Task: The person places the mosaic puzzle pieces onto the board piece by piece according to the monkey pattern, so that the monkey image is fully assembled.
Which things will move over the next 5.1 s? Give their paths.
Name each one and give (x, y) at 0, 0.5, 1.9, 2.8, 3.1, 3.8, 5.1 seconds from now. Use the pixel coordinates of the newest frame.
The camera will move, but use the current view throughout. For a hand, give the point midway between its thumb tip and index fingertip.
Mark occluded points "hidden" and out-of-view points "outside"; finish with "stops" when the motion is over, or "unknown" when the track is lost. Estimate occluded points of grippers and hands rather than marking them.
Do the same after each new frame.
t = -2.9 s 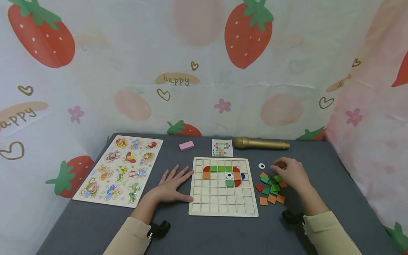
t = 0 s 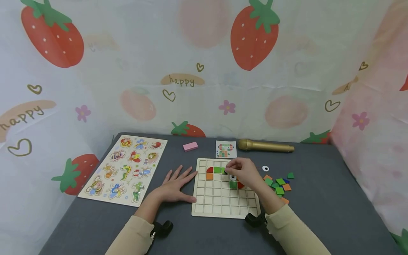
blue semicircle tile: (226, 172) (214, 175) (204, 176) stops
white eye tile: (265, 169) (265, 169) (265, 169) (265, 169) (265, 169) (265, 168) (273, 172)
right hand: (222, 166) (211, 169) (203, 168) (231, 159) (243, 159) (257, 163) (264, 169)

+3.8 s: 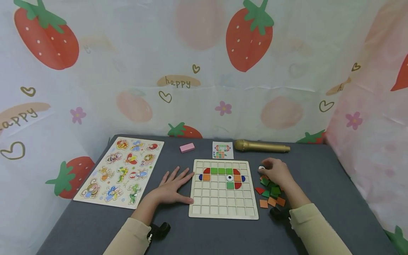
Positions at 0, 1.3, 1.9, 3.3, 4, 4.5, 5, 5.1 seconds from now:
white eye tile: (261, 169) (269, 172) (259, 166) (215, 176) stops
right hand: (254, 163) (260, 169) (251, 164) (212, 172) (219, 169) (248, 170) (265, 181) (266, 184)

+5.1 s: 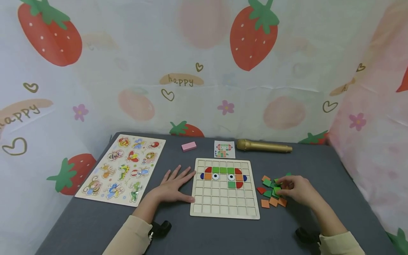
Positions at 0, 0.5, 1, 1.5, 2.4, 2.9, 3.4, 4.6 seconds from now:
light green square tile: (278, 191) (284, 181) (288, 167) (262, 168) (219, 179) (215, 183) stops
right hand: (268, 184) (274, 179) (280, 161) (256, 163) (217, 174) (212, 177) (213, 178) (256, 179)

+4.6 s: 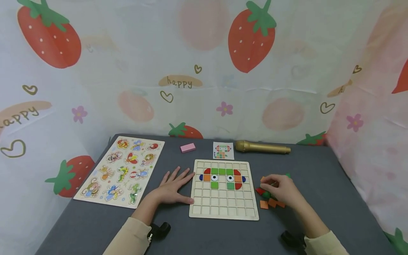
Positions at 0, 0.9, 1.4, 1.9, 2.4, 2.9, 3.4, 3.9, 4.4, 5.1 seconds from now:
red quarter-circle tile: (260, 191) (260, 191) (260, 191) (260, 191) (260, 191) (260, 190) (257, 185) (242, 177) (220, 178) (207, 183)
right hand: (255, 180) (275, 185) (278, 188) (268, 186) (255, 188) (254, 188) (252, 182) (236, 174) (216, 175) (203, 178)

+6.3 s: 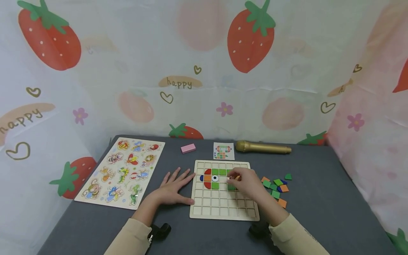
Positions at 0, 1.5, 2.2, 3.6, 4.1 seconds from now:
orange square tile: hidden (265, 205) (245, 190) (215, 194) (215, 194)
right hand: (223, 176) (256, 200) (239, 186) (212, 187) (214, 186)

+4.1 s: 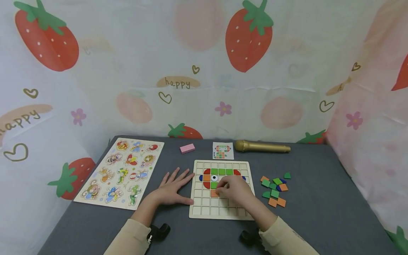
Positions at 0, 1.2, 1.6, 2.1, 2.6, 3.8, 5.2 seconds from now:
orange square tile: (273, 203) hidden (273, 202) (271, 202) (258, 190) (224, 191) (222, 194)
right hand: (213, 186) (255, 189) (263, 195) (263, 197) (251, 187) (220, 185) (250, 187)

